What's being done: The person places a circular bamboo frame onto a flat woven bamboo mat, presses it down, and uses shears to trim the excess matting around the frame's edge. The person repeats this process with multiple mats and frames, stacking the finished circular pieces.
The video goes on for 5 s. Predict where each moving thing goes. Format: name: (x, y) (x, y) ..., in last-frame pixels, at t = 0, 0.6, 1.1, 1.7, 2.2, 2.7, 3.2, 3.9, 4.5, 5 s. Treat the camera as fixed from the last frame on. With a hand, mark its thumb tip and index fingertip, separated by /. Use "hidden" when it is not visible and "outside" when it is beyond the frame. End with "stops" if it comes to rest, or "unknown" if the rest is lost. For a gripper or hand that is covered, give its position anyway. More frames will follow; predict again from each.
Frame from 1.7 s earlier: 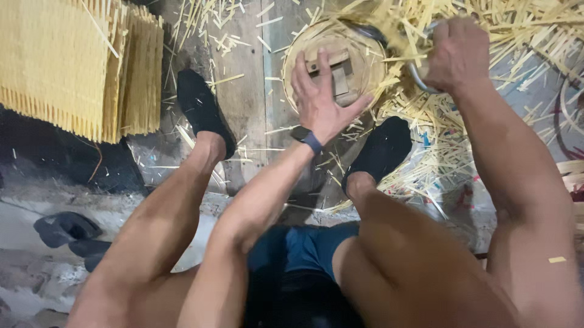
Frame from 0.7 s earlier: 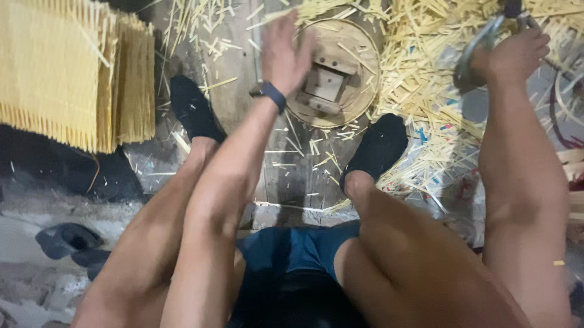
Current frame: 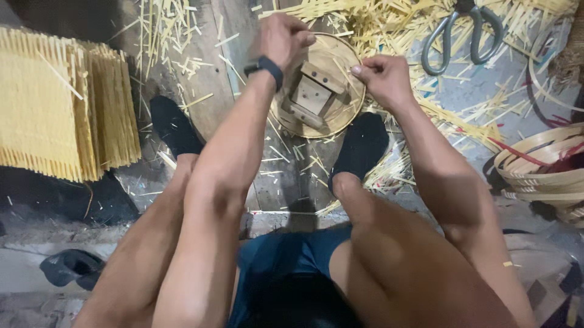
round wooden mold with handle: (316, 89) (322, 89) (315, 73) (317, 82) (367, 94) (326, 70) (293, 37) hidden hidden hidden
round woven bamboo tray: (318, 85) (322, 88) (314, 73) (294, 66) (242, 38) hidden hidden hidden hidden hidden
square woven bamboo mat: (29, 100) (29, 100) (29, 100) (29, 100) (29, 100) (29, 100) (33, 116) (271, 61) (288, 44) (278, 36)
left hand: (307, 34)/(301, 27) (278, 81)/(275, 77) (291, 109)/(295, 107) (274, 83)/(276, 66) (238, 79)/(240, 72) (293, 51)/(300, 53) (116, 84)/(62, 72) (288, 129)/(291, 113) (240, 67)/(233, 78) (230, 62)/(226, 56)
right hand: (355, 71)/(360, 70) (367, 90)/(364, 93) (350, 101)/(352, 103) (306, 122)/(339, 66) (377, 126)/(393, 67) (363, 82)/(343, 50) (358, 75)/(353, 73) (353, 52)/(348, 47) (348, 52)/(354, 41) outside

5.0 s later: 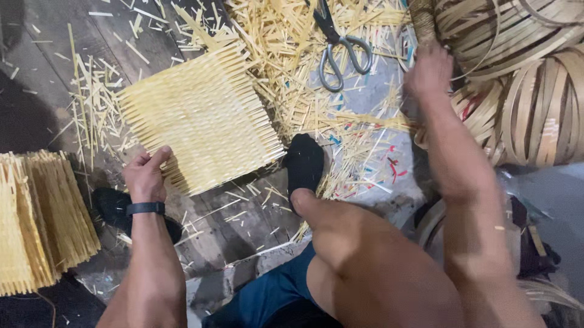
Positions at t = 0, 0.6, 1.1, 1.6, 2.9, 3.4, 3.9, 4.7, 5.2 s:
square woven bamboo mat: (203, 120) (201, 140) (201, 140) (201, 140) (201, 140) (201, 140) (201, 140) (219, 128) (217, 128)
thin circular bamboo frame: hidden (298, 124) (179, 131) (211, 116) (227, 118) (230, 125) stops
left hand: (166, 151)/(161, 148) (271, 144)/(258, 113) (76, 130)/(97, 157) (160, 133)/(159, 130) (184, 136)/(178, 137) (200, 87)/(198, 89) unknown
right hand: (414, 64)/(420, 54) (322, 124)/(321, 106) (219, 56)/(261, 90) (251, 87)/(254, 81) (268, 98)/(270, 92) (231, 185)/(208, 145) (232, 166)/(211, 144) (217, 61)/(237, 79) (169, 109)/(198, 87)

